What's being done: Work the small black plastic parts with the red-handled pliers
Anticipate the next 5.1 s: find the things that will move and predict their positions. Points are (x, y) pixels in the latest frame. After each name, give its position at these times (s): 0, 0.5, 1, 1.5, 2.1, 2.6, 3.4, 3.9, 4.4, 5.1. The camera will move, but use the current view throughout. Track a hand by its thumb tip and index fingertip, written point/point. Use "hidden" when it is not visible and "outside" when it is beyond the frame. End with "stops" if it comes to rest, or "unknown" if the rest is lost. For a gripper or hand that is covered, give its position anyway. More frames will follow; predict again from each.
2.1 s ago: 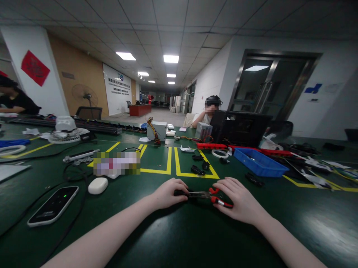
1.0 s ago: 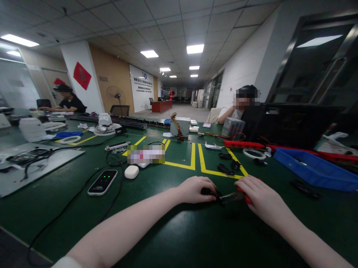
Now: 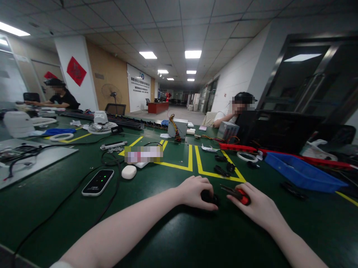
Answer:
red-handled pliers: (239, 195) (236, 193) (235, 199) (231, 198) stops
left hand: (217, 212)/(210, 198) (217, 220)/(216, 198) (218, 225)/(227, 188) (220, 225)/(219, 196) (220, 218)/(216, 193) (219, 218)/(218, 193) (220, 218)/(221, 198) stops
right hand: (229, 195)/(235, 192) (233, 192)/(237, 196) (235, 191)/(234, 197) (233, 191)/(232, 197) (229, 192)/(228, 193) unknown

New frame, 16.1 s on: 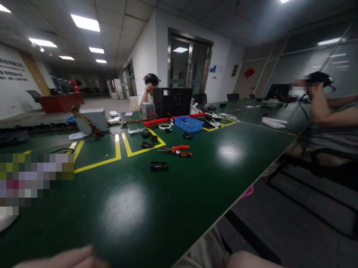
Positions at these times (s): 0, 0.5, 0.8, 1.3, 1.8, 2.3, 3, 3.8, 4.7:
red-handled pliers: (176, 150) (176, 148) (178, 148) (179, 151) (183, 150) (182, 150) (180, 153) (179, 156) (175, 157)
small black plastic part: (159, 166) (161, 163) (164, 164) (165, 164) (165, 164) (164, 163) (161, 159) (159, 159) (156, 158)

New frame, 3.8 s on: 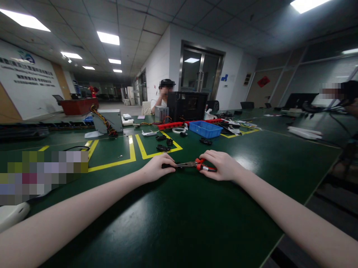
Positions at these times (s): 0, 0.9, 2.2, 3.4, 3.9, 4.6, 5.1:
red-handled pliers: (199, 165) (195, 165) (194, 154) stops
left hand: (175, 169)/(177, 168) (173, 169)/(176, 168) (172, 162)/(176, 165) (174, 167)/(179, 166) (173, 167)/(179, 166) (172, 165)/(177, 164) (170, 164)/(174, 162)
right hand: (202, 170)/(199, 161) (200, 172)/(196, 160) (143, 168)/(136, 160) (204, 149)/(205, 151) (200, 151)/(202, 153) (195, 156)/(198, 153) (196, 160)/(196, 153)

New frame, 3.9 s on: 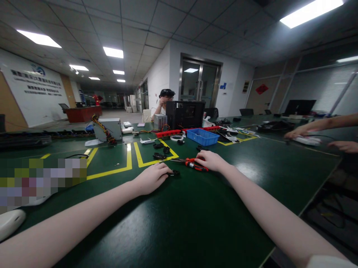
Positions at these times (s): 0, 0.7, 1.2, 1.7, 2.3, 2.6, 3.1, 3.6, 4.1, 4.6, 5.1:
small black plastic part: (173, 173) (171, 172) (169, 169) (168, 169) (167, 170) (166, 170) (168, 171) stops
left hand: (167, 175)/(173, 174) (166, 173)/(171, 172) (164, 172)/(168, 170) (166, 172)/(168, 171) (166, 172)/(165, 172) (166, 173)/(164, 173) (165, 172)/(167, 172) stops
right hand: (195, 159)/(197, 160) (189, 164)/(193, 161) (191, 168)/(191, 160) (196, 160)/(194, 155) (192, 163)/(186, 156) (191, 164)/(184, 157) (189, 163)/(184, 155) stops

